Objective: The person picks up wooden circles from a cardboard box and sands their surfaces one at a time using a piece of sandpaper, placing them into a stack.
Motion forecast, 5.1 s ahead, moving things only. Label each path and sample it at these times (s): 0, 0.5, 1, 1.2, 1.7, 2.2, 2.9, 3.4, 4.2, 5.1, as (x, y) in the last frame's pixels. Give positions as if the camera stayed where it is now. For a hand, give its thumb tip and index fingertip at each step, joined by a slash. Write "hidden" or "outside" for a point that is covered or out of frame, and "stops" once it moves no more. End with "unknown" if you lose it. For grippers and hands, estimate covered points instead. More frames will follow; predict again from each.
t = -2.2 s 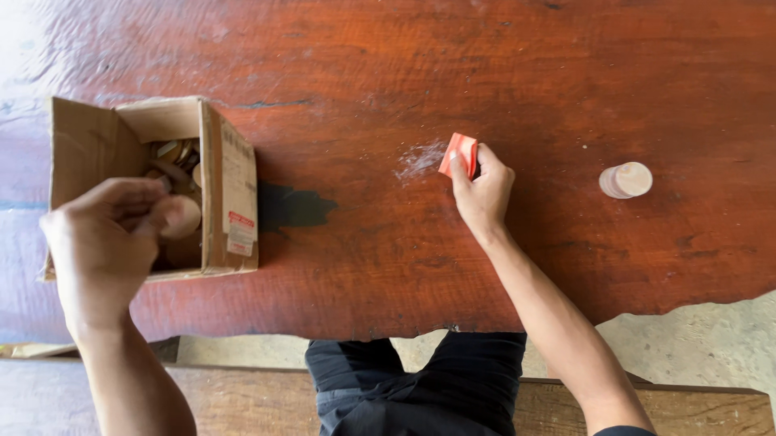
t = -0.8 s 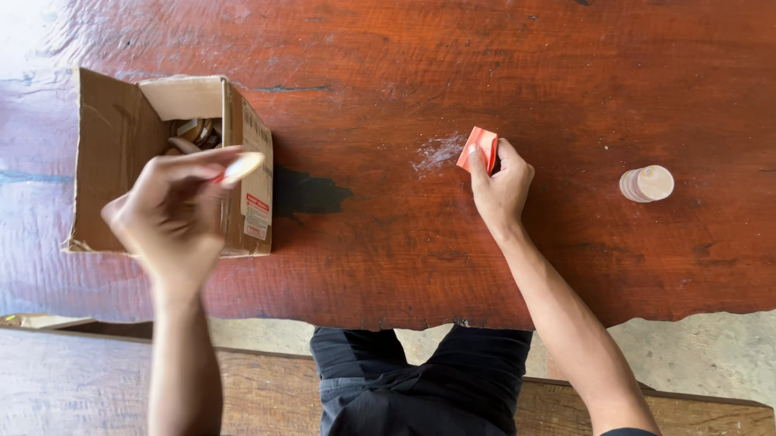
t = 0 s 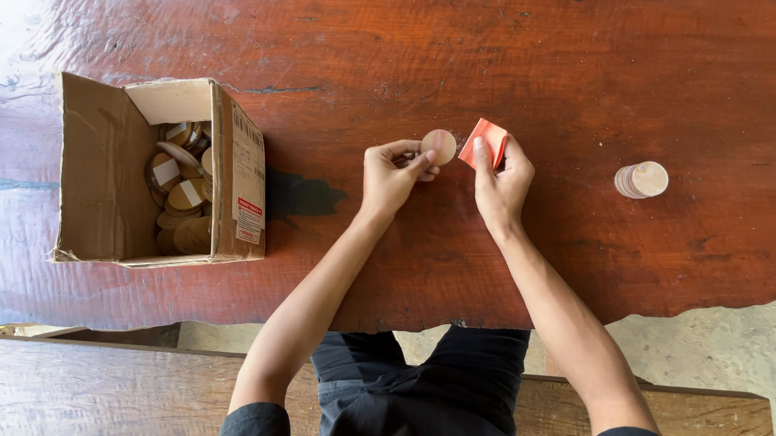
folded orange sandpaper: (485, 142) (462, 159) (449, 167) (467, 159) (466, 159) (449, 169) (467, 158) (456, 164) (454, 164) (449, 168)
right hand: (481, 141)/(480, 156) (453, 156)/(462, 163) (446, 163)/(456, 180) (460, 156)/(469, 175) (460, 158)/(469, 178) (448, 165)/(459, 183) (461, 155)/(470, 175) (451, 160)/(461, 180) (449, 161)/(461, 179) (442, 164)/(460, 186)

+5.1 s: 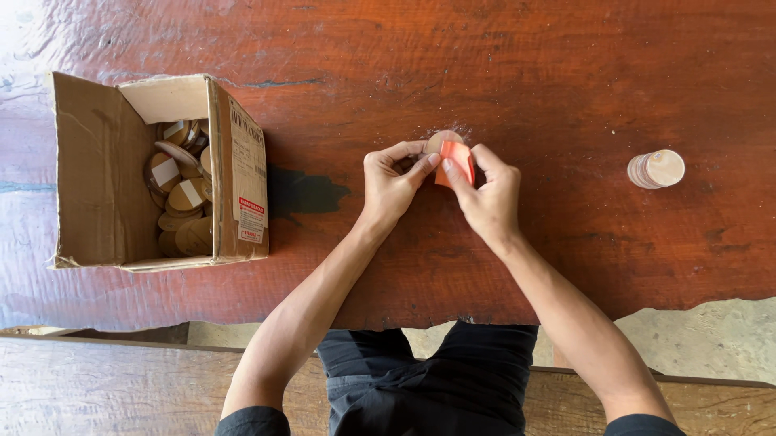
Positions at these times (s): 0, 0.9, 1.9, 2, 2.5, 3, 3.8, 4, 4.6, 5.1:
folded orange sandpaper: (456, 162) (465, 153) (476, 146) (457, 160) (458, 158) (473, 148) (457, 157) (481, 143) (459, 156) (474, 145)
right hand: (448, 158)/(468, 181) (457, 153)/(471, 172) (467, 145)/(481, 168) (453, 156)/(471, 176) (450, 156)/(470, 179) (458, 150)/(476, 172) (454, 152)/(472, 176) (472, 145)/(486, 169) (446, 156)/(467, 171) (459, 146)/(475, 154)

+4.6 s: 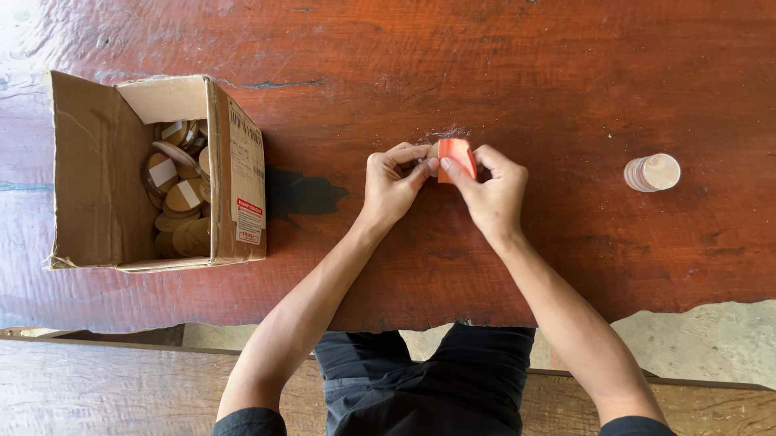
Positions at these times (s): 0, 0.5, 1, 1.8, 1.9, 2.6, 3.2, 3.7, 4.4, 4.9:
folded orange sandpaper: (457, 159) (472, 147) (480, 142) (475, 146) (473, 148) (467, 151) (465, 152) (454, 158) (466, 151) (454, 157)
wooden disc with pinkish grain: (434, 153) (442, 157) (445, 155) (443, 156) (443, 158) (441, 160) (441, 161) (435, 160) (445, 168) (443, 175)
right hand: (445, 158)/(465, 173) (458, 148)/(473, 157) (467, 143)/(480, 154) (464, 148)/(477, 158) (463, 147)/(477, 161) (457, 150)/(471, 165) (453, 152)/(469, 162) (444, 156)/(462, 164) (452, 153)/(470, 164) (444, 156)/(463, 160)

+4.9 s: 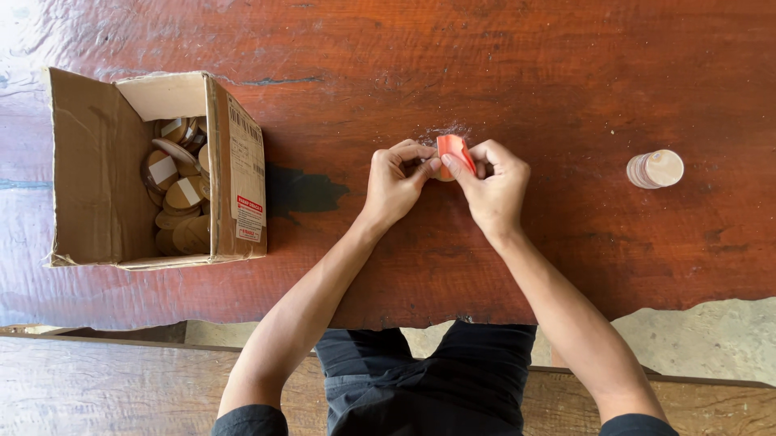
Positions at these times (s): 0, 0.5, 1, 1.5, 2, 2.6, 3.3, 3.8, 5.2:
folded orange sandpaper: (455, 154) (462, 147) (468, 146) (452, 155) (452, 155) (458, 149) (472, 144) (459, 149) (466, 148)
wooden disc with pinkish grain: (444, 172) (448, 170) (452, 171) (449, 175) (451, 176) (452, 174) (450, 165) (443, 165) (437, 148)
right hand: (444, 153)/(463, 157) (451, 151)/(467, 152) (460, 147)/(472, 148) (449, 156)/(462, 152) (448, 158)/(461, 150) (451, 154)/(462, 148) (465, 146)/(475, 148) (457, 150)/(469, 151) (456, 150)/(468, 157)

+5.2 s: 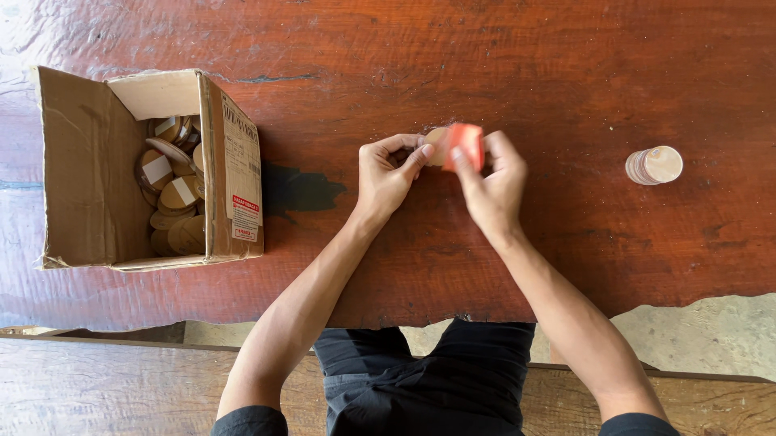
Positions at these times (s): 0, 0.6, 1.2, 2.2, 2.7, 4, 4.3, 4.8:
folded orange sandpaper: (466, 145) (473, 144) (447, 155) (469, 148) (478, 147) (468, 144) stops
left hand: (431, 145)/(430, 145) (430, 146)/(430, 147) (430, 145)/(430, 147) (428, 142)/(427, 145) (424, 142)/(424, 145) (642, 171)/(637, 165) (677, 190)/(682, 160) (670, 195)/(685, 148)
right hand: (456, 147)/(467, 155) (465, 144)/(476, 157) (444, 156)/(456, 168) (458, 156)/(458, 165) (469, 151)/(471, 169) (464, 150)/(476, 177) stops

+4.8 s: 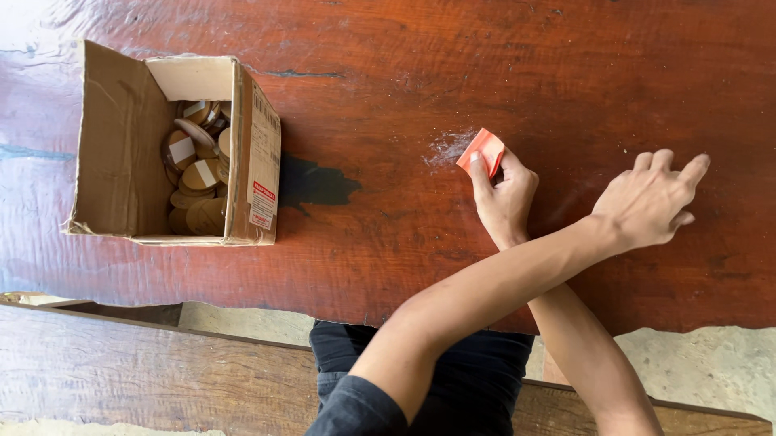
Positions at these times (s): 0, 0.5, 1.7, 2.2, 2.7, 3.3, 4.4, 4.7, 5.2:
folded orange sandpaper: (483, 151) (493, 151) (489, 150) (487, 151) (486, 150) (491, 150) (500, 146) (496, 148) (479, 167)
tan wooden disc: hidden hidden hidden (194, 161) (193, 156) (228, 104) (464, 164) (453, 141) (459, 142)
left hand: (678, 216)/(696, 171) (418, 147)/(428, 128) (172, 192)/(187, 189) (181, 154)/(198, 152) (173, 160)/(188, 121) (203, 103)/(212, 57) (458, 168)/(454, 160) (447, 148)/(442, 145) (450, 151)/(445, 149)
right hand: (479, 156)/(489, 184) (489, 153)/(501, 181) (485, 152)/(497, 183) (484, 153)/(494, 182) (483, 154)/(493, 182) (486, 153)/(497, 182) (496, 145)/(493, 146) (493, 147)/(505, 130) (473, 154)/(488, 139)

